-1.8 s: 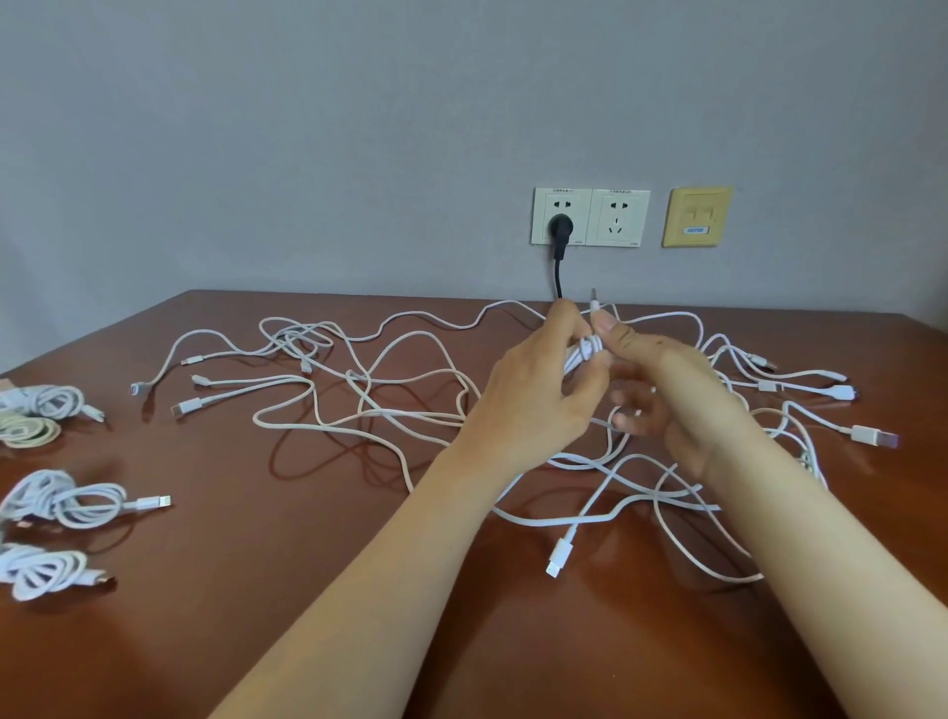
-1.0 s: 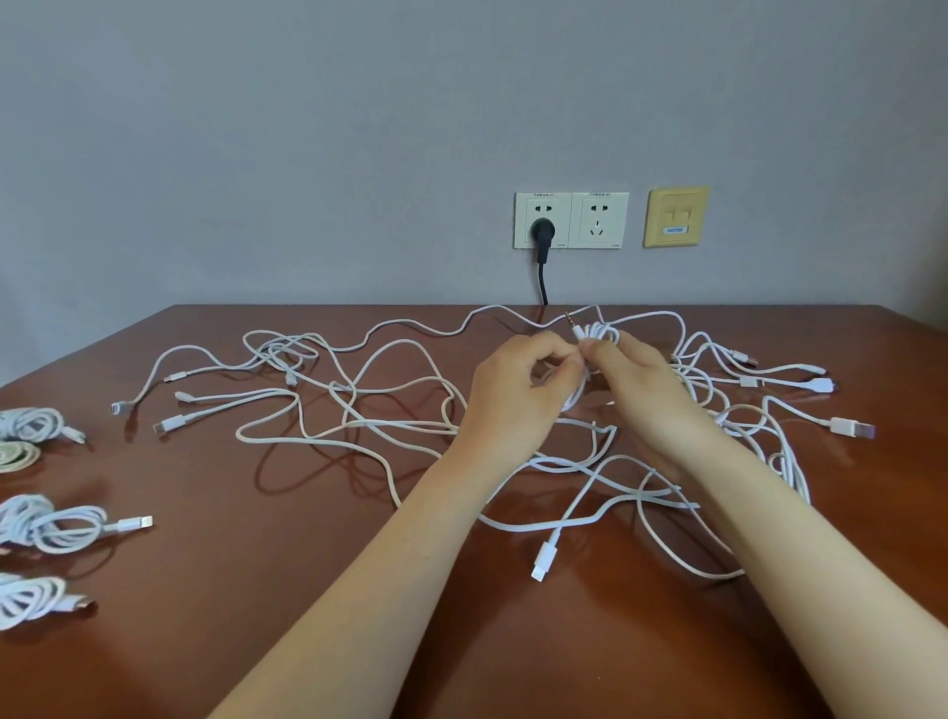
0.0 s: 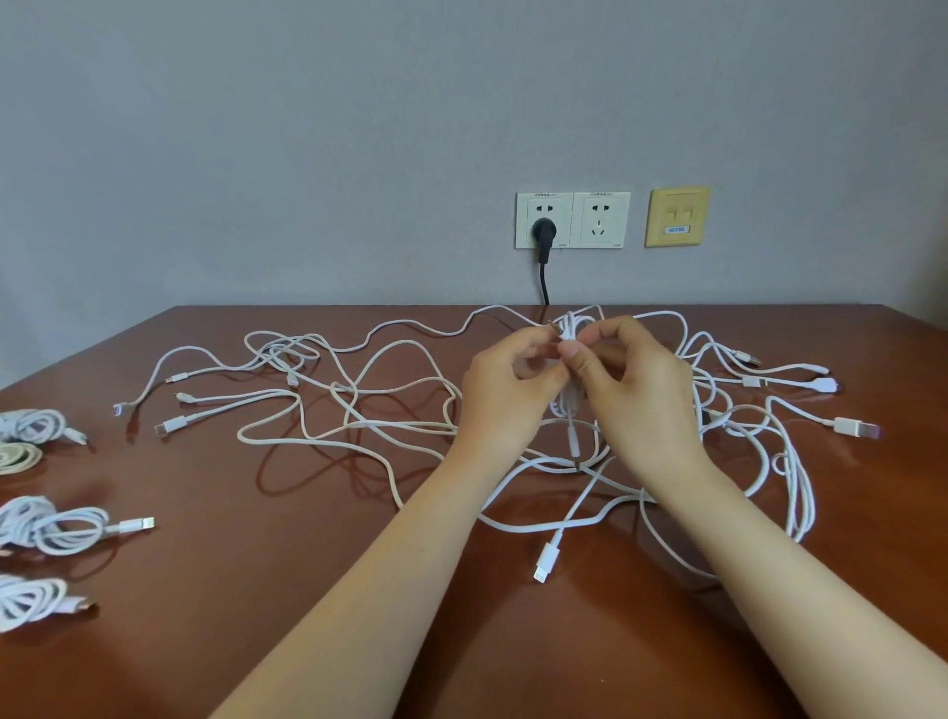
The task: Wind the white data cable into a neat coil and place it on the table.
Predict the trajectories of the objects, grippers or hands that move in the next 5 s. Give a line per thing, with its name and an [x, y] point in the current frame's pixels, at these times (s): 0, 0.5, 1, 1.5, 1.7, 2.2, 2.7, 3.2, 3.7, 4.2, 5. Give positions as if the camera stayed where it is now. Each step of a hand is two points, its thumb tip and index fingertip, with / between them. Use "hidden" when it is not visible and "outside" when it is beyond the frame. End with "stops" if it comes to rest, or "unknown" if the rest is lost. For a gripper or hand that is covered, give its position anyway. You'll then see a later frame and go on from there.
white cable with audio jack: [569, 363] [555, 364] [561, 345] [556, 364] [557, 371] [562, 388] [567, 393] [578, 406] [575, 408] [568, 390] [549, 350]
left hand: [567, 357]/[571, 332] [570, 349]/[569, 330] [566, 362]/[580, 342] [558, 325]/[567, 335] [556, 338]/[566, 338] [566, 356]/[582, 360] [572, 367]/[583, 366] [582, 386]/[596, 379] [581, 384]/[611, 366] [572, 348]/[588, 329] [545, 353]/[535, 324]
right hand: [561, 338]/[576, 338] [581, 324]/[553, 324] [561, 341]/[566, 334] [574, 321]/[581, 317] [558, 340]/[560, 345] [559, 376]/[581, 375] [557, 378]/[554, 386] [564, 392]/[567, 402] [563, 386]/[575, 398] [557, 337]/[556, 374] [548, 348]/[550, 369]

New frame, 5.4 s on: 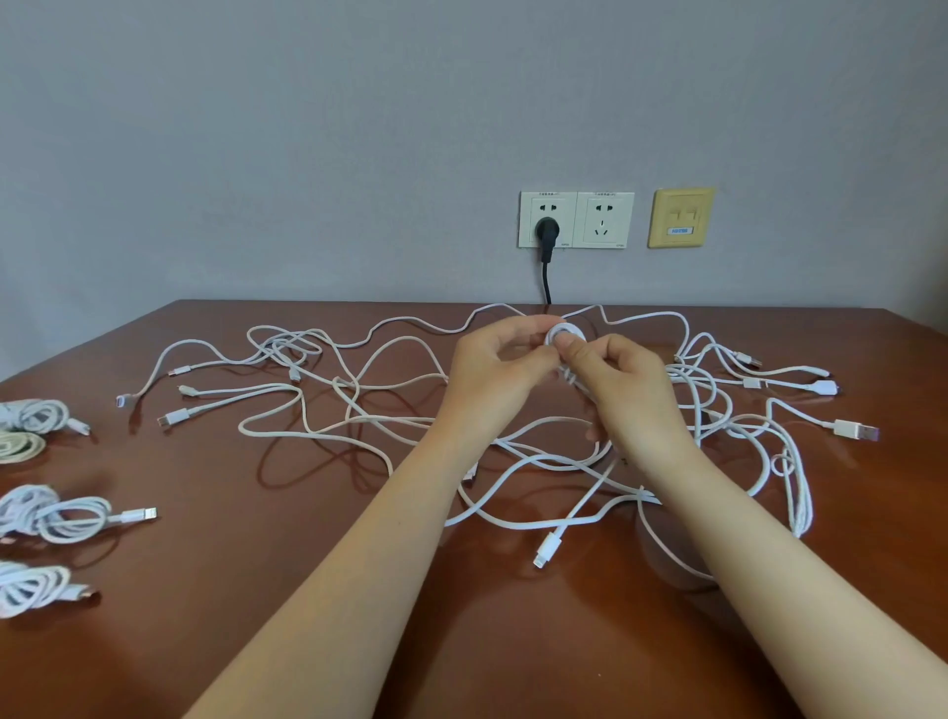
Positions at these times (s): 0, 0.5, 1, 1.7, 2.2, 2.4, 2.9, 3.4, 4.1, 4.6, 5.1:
white cable with audio jack: [566, 356] [564, 370] [558, 356] [549, 340] [461, 311] [375, 313] [165, 361] [96, 457] [108, 466] stops
white USB data cable: [400, 421] [400, 421] [400, 421] [400, 421] [400, 421] [400, 421] [400, 421] [400, 421] [439, 433] [384, 305] [539, 222]
left hand: [563, 345]/[574, 320] [549, 348]/[563, 317] [556, 331]/[555, 318] [531, 331]/[517, 299] [454, 326]/[454, 277] [365, 331]/[381, 304] [164, 379]/[190, 356] [79, 470]/[122, 446] [185, 400]/[251, 410] [342, 356]/[343, 298] [457, 285]/[418, 245]
right hand: [560, 327]/[574, 372] [561, 348]/[539, 364] [553, 349]/[569, 349] [552, 360]/[562, 337] [475, 336]/[482, 311] [393, 336]/[399, 316] [208, 368]/[203, 361] [132, 458]/[139, 449] [329, 414]/[328, 402] [405, 308]/[398, 317] [554, 254]/[528, 253]

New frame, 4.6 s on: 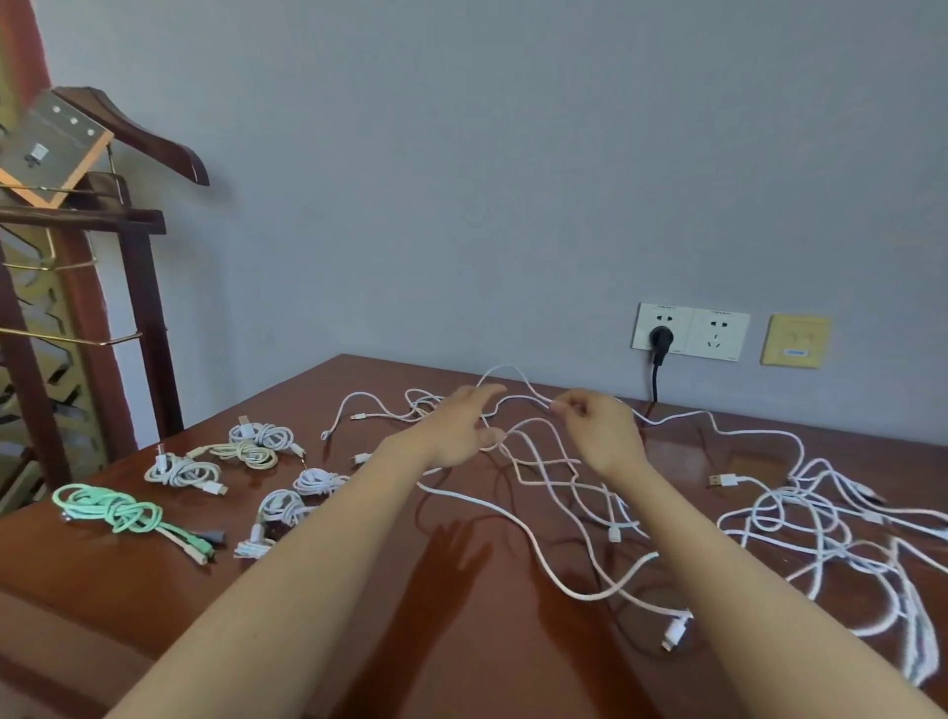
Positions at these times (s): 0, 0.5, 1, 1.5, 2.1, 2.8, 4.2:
white USB data cable: [557, 406] [699, 370] [774, 398] [674, 469] [639, 501] [641, 513] [685, 472]
left hand: [500, 432]/[502, 386] [598, 390]/[565, 352] [693, 413]/[701, 448] [606, 425]/[618, 435] [576, 417]/[606, 426] [596, 426]/[621, 440] [659, 463]/[678, 476]
right hand: [556, 403]/[547, 408] [690, 382]/[672, 382] [760, 406]/[742, 403] [678, 482]/[665, 487] [633, 495]/[634, 513] [679, 449]/[679, 473] [698, 463]/[694, 472]

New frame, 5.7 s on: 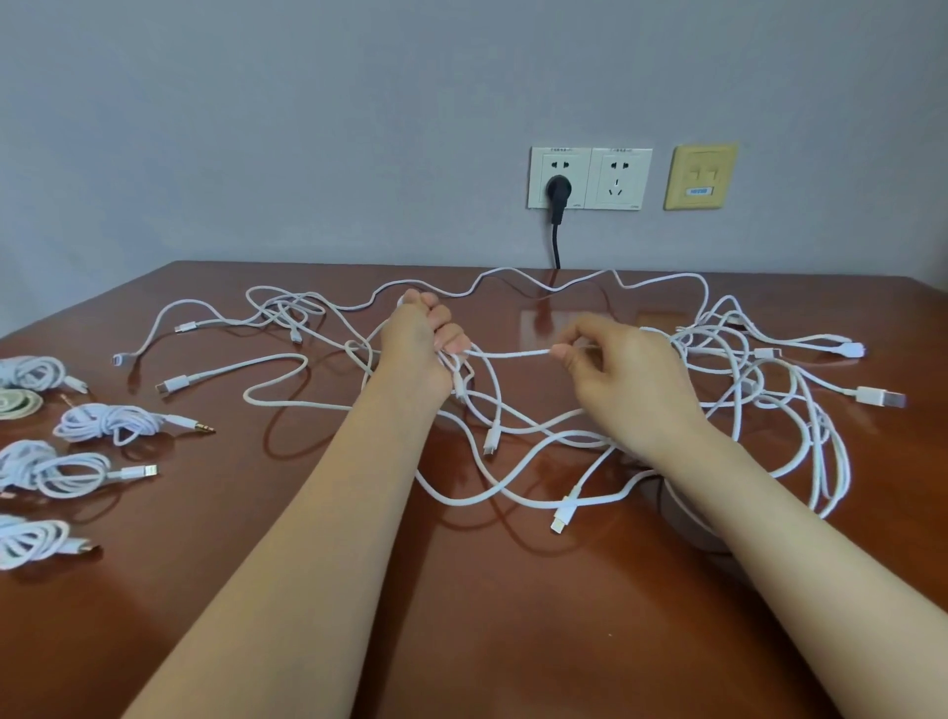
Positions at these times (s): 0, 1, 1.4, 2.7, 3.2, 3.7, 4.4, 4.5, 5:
white USB data cable: [462, 363] [538, 376] [583, 380] [574, 341] [553, 315] [545, 314] [481, 347] [475, 362] [485, 375]
left hand: [423, 306]/[431, 303] [545, 283]/[570, 359] [617, 307]/[611, 377] [595, 340]/[590, 381] [554, 310]/[580, 335] [547, 302]/[556, 332] [439, 274]/[468, 290] [426, 274]/[454, 288] [476, 288]/[496, 309]
right hand: [558, 337]/[554, 346] [546, 346]/[538, 353] [602, 337]/[594, 327] [588, 310]/[580, 333] [592, 317]/[587, 324] [553, 343]/[561, 361] [522, 357]/[530, 387] [519, 360]/[525, 383] [538, 372]/[531, 382]

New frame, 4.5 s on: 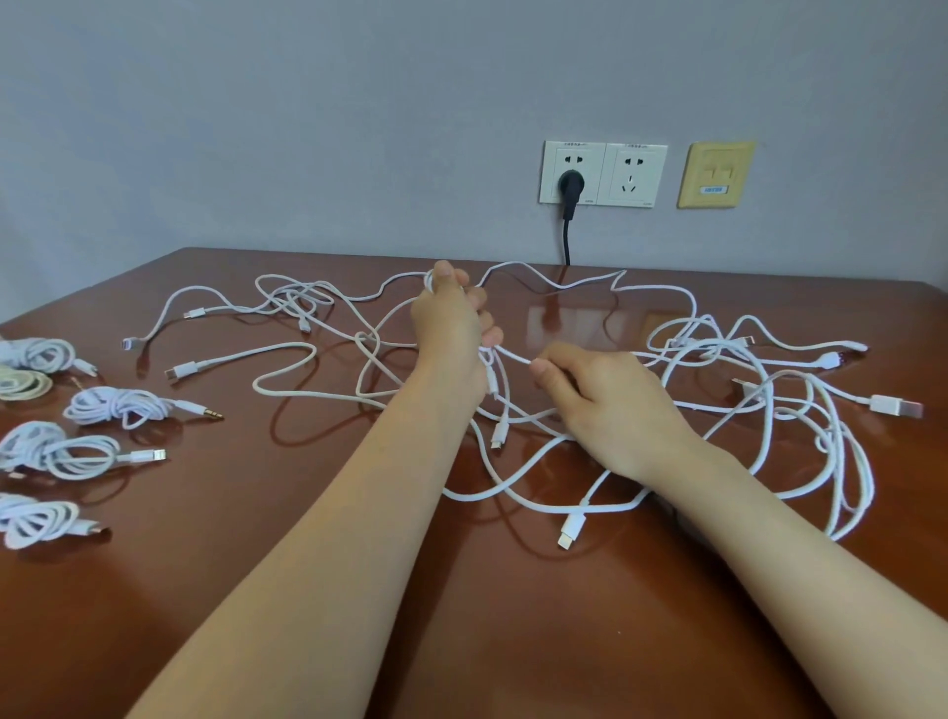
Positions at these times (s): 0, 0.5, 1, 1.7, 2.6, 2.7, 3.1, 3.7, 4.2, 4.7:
white USB data cable: [486, 356] [495, 369] [562, 372] [564, 340] [526, 307] [520, 307] [501, 341] [484, 354] [548, 328] [558, 360]
left hand: [438, 265]/[467, 280] [488, 281]/[509, 302] [578, 265]/[590, 357] [582, 296]/[574, 348] [523, 265]/[541, 310] [512, 265]/[535, 305] [474, 259]/[504, 284] [447, 246]/[477, 273] [547, 246]/[557, 331] [585, 266]/[584, 359]
right hand: [530, 354]/[536, 378] [550, 367]/[542, 377] [559, 350]/[573, 340] [599, 316]/[581, 326] [555, 338]/[554, 356] [555, 339]/[554, 357] [546, 343]/[563, 375] [547, 359]/[563, 379] [512, 371]/[546, 379] [574, 318]/[576, 347]

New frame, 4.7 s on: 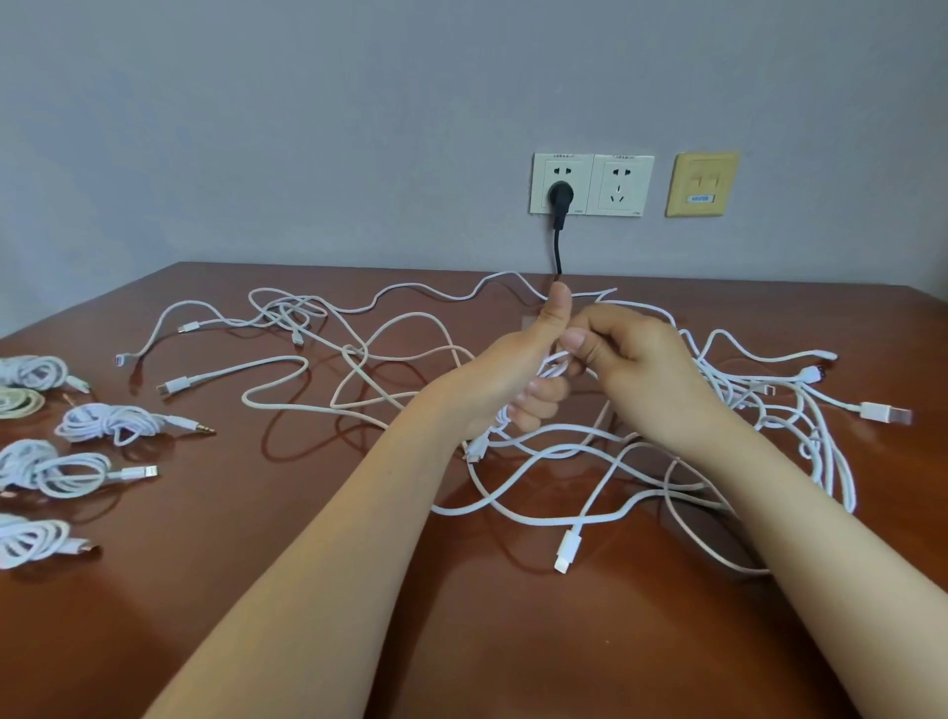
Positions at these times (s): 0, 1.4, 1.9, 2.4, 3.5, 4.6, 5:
white USB data cable: [545, 371] [524, 365] [572, 379] [562, 379] [636, 375] [550, 363] [562, 368]
left hand: [570, 278]/[571, 369] [530, 269]/[545, 368] unknown
right hand: [561, 329]/[563, 358] [578, 324]/[575, 349] [546, 317]/[592, 383] [572, 303]/[615, 378] [598, 314]/[617, 349] [557, 355]/[563, 367] [575, 327]/[562, 333]

